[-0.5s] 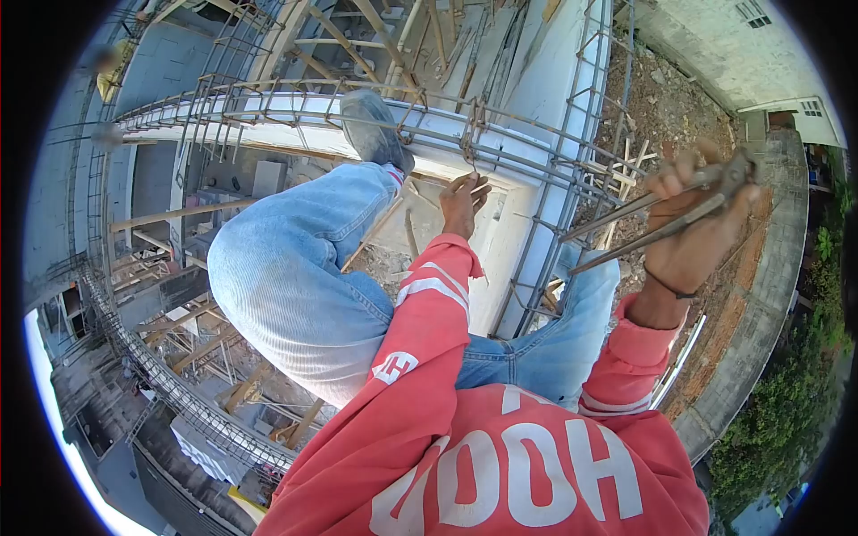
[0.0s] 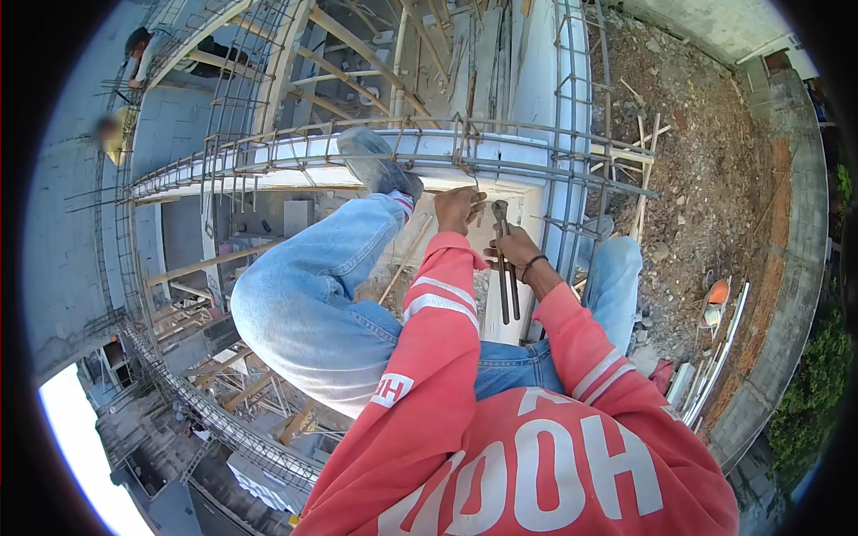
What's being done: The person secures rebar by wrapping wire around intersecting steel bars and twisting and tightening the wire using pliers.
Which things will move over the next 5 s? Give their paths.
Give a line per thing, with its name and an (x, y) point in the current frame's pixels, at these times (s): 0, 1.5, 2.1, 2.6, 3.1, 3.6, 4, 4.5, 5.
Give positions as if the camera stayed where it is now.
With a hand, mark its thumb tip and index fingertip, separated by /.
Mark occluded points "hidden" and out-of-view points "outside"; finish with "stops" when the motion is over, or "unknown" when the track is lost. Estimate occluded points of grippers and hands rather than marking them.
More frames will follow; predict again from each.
long steel pliers: (505, 252) (490, 222) (489, 223) (494, 218) (499, 215) (494, 215) (502, 201) (484, 228) (500, 205)
left hand: (473, 188)/(476, 187) (499, 183)/(500, 195) (496, 199)/(493, 206) (498, 194)/(498, 199) (500, 192)/(503, 195) (494, 194)/(496, 194) (494, 173)/(504, 190) (492, 188)/(497, 199) (501, 178)/(507, 196)
right hand: (495, 243)/(492, 234) (479, 253)/(509, 233) (478, 251)/(492, 248) (489, 253)/(505, 243) (503, 243)/(513, 219) (492, 245)/(509, 218) (511, 215)/(512, 192) (468, 247)/(471, 244) (503, 226)/(517, 206)

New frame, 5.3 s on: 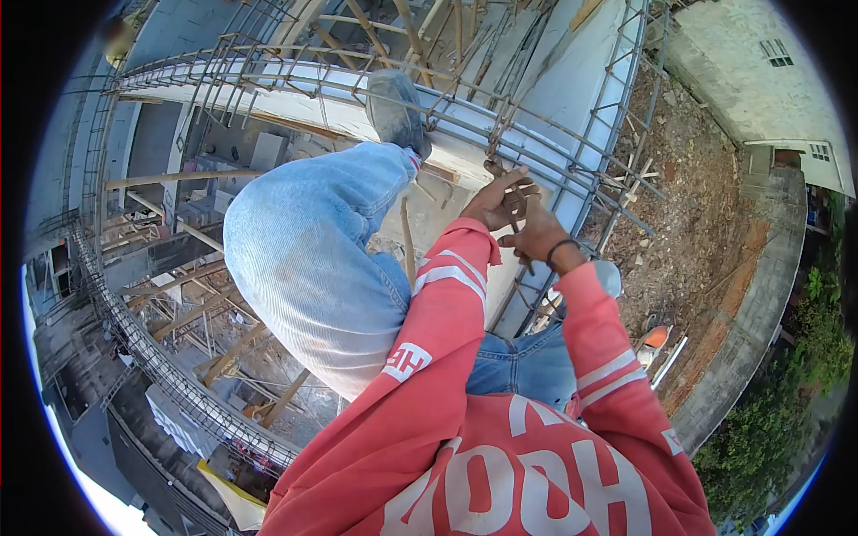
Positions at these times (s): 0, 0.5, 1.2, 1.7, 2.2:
long steel pliers: (512, 209) (494, 202) (504, 205) (520, 193) (507, 204)
left hand: (521, 168)/(528, 181) (504, 186)/(488, 189) (517, 187)/(515, 194) (518, 160)/(530, 181) (515, 176)/(515, 191)
right hand: (504, 235)/(519, 214) (478, 239)/(496, 237) (505, 230)/(510, 222) (530, 222)/(535, 198) (491, 236)/(520, 229)

